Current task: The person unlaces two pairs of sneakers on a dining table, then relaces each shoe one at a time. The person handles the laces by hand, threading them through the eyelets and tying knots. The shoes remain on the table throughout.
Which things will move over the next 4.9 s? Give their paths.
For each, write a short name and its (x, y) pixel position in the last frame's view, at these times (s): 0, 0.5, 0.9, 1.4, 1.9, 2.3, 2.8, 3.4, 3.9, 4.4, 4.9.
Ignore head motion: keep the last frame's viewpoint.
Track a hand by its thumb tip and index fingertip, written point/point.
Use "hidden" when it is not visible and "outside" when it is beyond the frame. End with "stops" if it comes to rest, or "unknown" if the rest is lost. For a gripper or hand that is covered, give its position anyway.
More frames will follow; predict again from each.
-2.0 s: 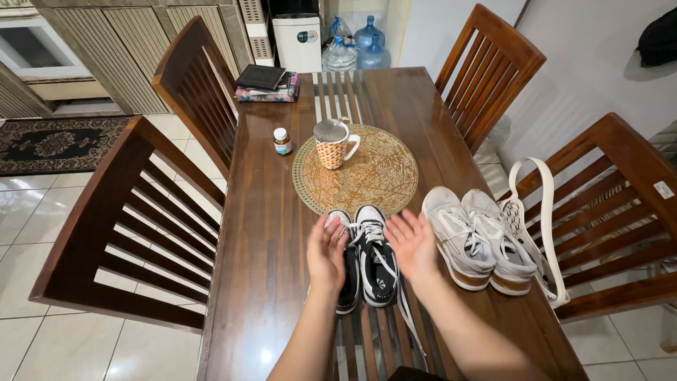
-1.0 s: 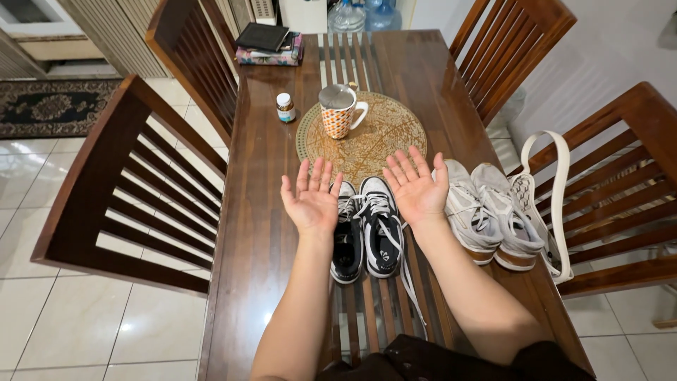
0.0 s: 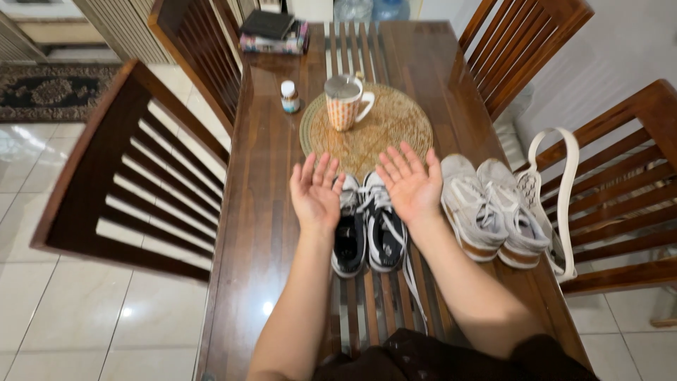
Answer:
black and white sneaker: (350, 226) (345, 219) (345, 217) (350, 218) (350, 219) (352, 220) (351, 216) (346, 204) (354, 212) stops
white shoelace: (352, 197) (343, 199) (344, 193) (343, 197) (350, 192) (348, 196) (343, 186) (345, 194) (350, 190) (353, 198) (351, 197)
left hand: (295, 168)/(314, 153) (345, 227)/(334, 216) (344, 225)/(338, 213) (350, 222)/(340, 213) (343, 220)/(342, 222) (351, 222)/(344, 218) (348, 222)/(343, 210) (360, 224)/(361, 218) (360, 213)/(360, 204) (349, 223)/(350, 224) (358, 223)/(359, 219)
right hand: (434, 151)/(402, 144) (355, 212)/(356, 207) (362, 184)/(365, 186) (351, 191)/(344, 189) (362, 163)/(362, 166) (364, 192)/(352, 181) (367, 128)/(363, 129) (364, 212)/(365, 206) (364, 217)/(370, 213) (368, 209)/(376, 210) (368, 211)/(376, 212)

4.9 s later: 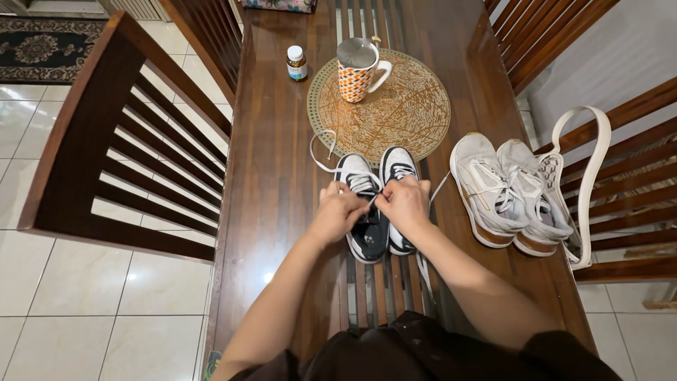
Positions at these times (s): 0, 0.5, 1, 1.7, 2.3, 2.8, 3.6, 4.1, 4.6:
black and white sneaker: (364, 205) (366, 207) (362, 210) (363, 199) (360, 197) (366, 179) stops
white shoelace: (364, 186) (367, 191) (359, 191) (367, 183) (361, 173) (372, 158) (382, 155) (357, 153) (371, 155)
left hand: (366, 210)/(368, 206) (352, 221)/(357, 219) (364, 215)/(357, 230) (378, 232)/(372, 238) (361, 205)/(339, 188) (362, 196)/(348, 173) (352, 196)/(345, 173) (351, 195)/(345, 171) (347, 194)/(340, 169)
right hand: (377, 197)/(384, 199) (385, 195)/(391, 198) (379, 198)/(387, 201) (379, 187)/(386, 192) (376, 186)/(382, 190) (375, 178)/(375, 170) (420, 116)/(420, 113) (370, 181)/(365, 176) (448, 121)/(453, 96)

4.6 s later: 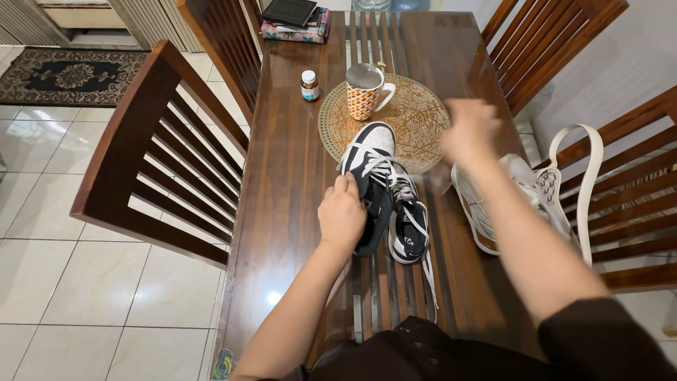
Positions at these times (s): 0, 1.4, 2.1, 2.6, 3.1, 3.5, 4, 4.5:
black and white sneaker: (371, 186) (379, 178) (381, 175) (379, 184) (386, 187) (365, 180) (374, 175) (364, 174)
white shoelace: (378, 165) (381, 154) (385, 151) (387, 165) (387, 159) (376, 157) (378, 154) (370, 166)
left hand: (354, 199)/(348, 175) (368, 197)/(358, 168) (366, 192)/(355, 164) (364, 199)/(354, 173) (376, 203)/(364, 177) (353, 196)/(342, 174) (368, 188)/(355, 170) (353, 185)/(348, 177)
right hand: (449, 133)/(452, 111) (388, 170)/(390, 162) (413, 168)/(404, 160) (410, 175)/(410, 167) (405, 162)/(407, 160) (458, 140)/(467, 124) (385, 178)/(390, 171) (369, 221)/(381, 221)

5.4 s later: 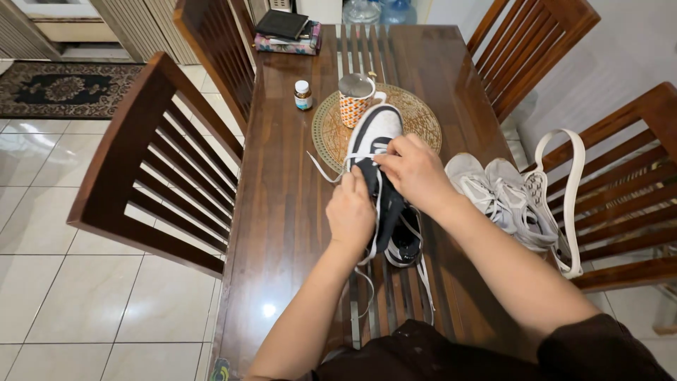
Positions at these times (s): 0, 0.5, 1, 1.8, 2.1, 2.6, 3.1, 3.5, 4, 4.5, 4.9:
black and white sneaker: (377, 178) (377, 179) (369, 177) (374, 176) (368, 180) (369, 186) (369, 179) (365, 181) (344, 175) (367, 169) (360, 167)
white shoelace: (374, 155) (375, 162) (378, 155) (393, 159) (350, 161) (384, 170) (375, 158) (371, 157) (364, 163) (374, 150) (367, 147)
left hand: (362, 191)/(356, 168) (365, 192)/(359, 168) (348, 194)/(343, 168) (351, 199)/(344, 171) (351, 197)/(346, 166) (348, 206)/(343, 177) (355, 198)/(346, 171) (348, 198)/(341, 173) (332, 198)/(320, 171) (348, 199)/(338, 164) (348, 191)/(337, 163)
right hand: (385, 170)/(380, 162) (391, 173)/(381, 163) (406, 142)/(392, 126) (532, 70)/(528, 68) (379, 175)/(366, 160) (464, 49)/(465, 56) (382, 176)/(385, 170) (385, 155)/(389, 156) (608, 73)/(592, 64) (391, 168)/(400, 168) (375, 170)/(381, 164)

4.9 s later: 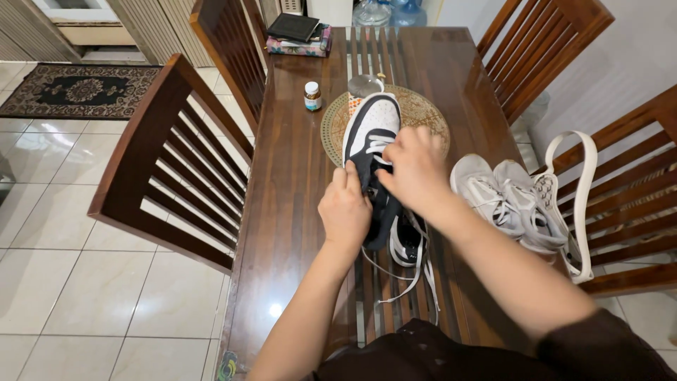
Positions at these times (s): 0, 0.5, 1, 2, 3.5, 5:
black and white sneaker: (371, 167) (354, 179) (379, 158) (387, 174) (385, 182) (372, 178)
white shoelace: (379, 147) (362, 160) (381, 160) (396, 152) (402, 158) (380, 153)
left hand: (359, 191)/(349, 162) (341, 183)/(336, 174) (366, 173)/(357, 162) (373, 186)/(365, 166) (362, 194)/(360, 173) (362, 190)/(356, 178)
right hand: (386, 170)/(392, 165) (368, 299)/(369, 289) (349, 262)/(346, 253) (413, 136)/(413, 130) (474, 86)/(471, 88) (374, 185)/(377, 181)

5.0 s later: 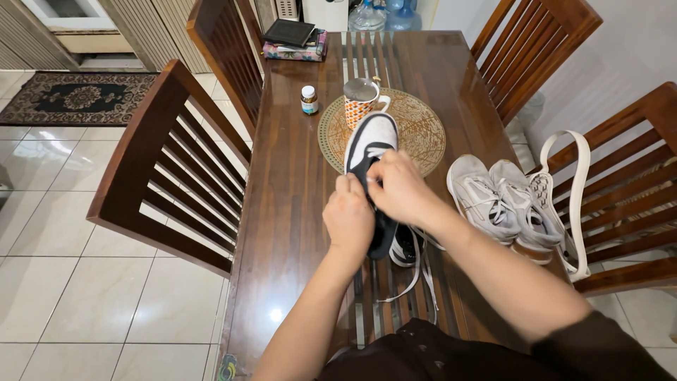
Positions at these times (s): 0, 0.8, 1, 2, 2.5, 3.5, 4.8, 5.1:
black and white sneaker: (369, 178) (368, 161) (381, 173) (390, 186) (383, 196) (372, 226) (370, 145) (368, 152)
white shoelace: (377, 153) (364, 161) (377, 167) (399, 163) (386, 179) (372, 200) (385, 117) (371, 120)
left hand: (359, 190)/(353, 179) (352, 176)/(351, 174) (363, 173)/(362, 173) (372, 202)/(368, 179) (365, 211)/(362, 188) (356, 237)/(349, 210) (350, 158)/(346, 137) (346, 162)/(344, 137)
right hand: (372, 185)/(374, 181) (352, 250)/(338, 240) (307, 341)/(288, 335) (402, 161)/(394, 149) (391, 171)/(378, 160) (379, 203)/(366, 195) (415, 77)/(413, 75) (368, 125)/(360, 116)

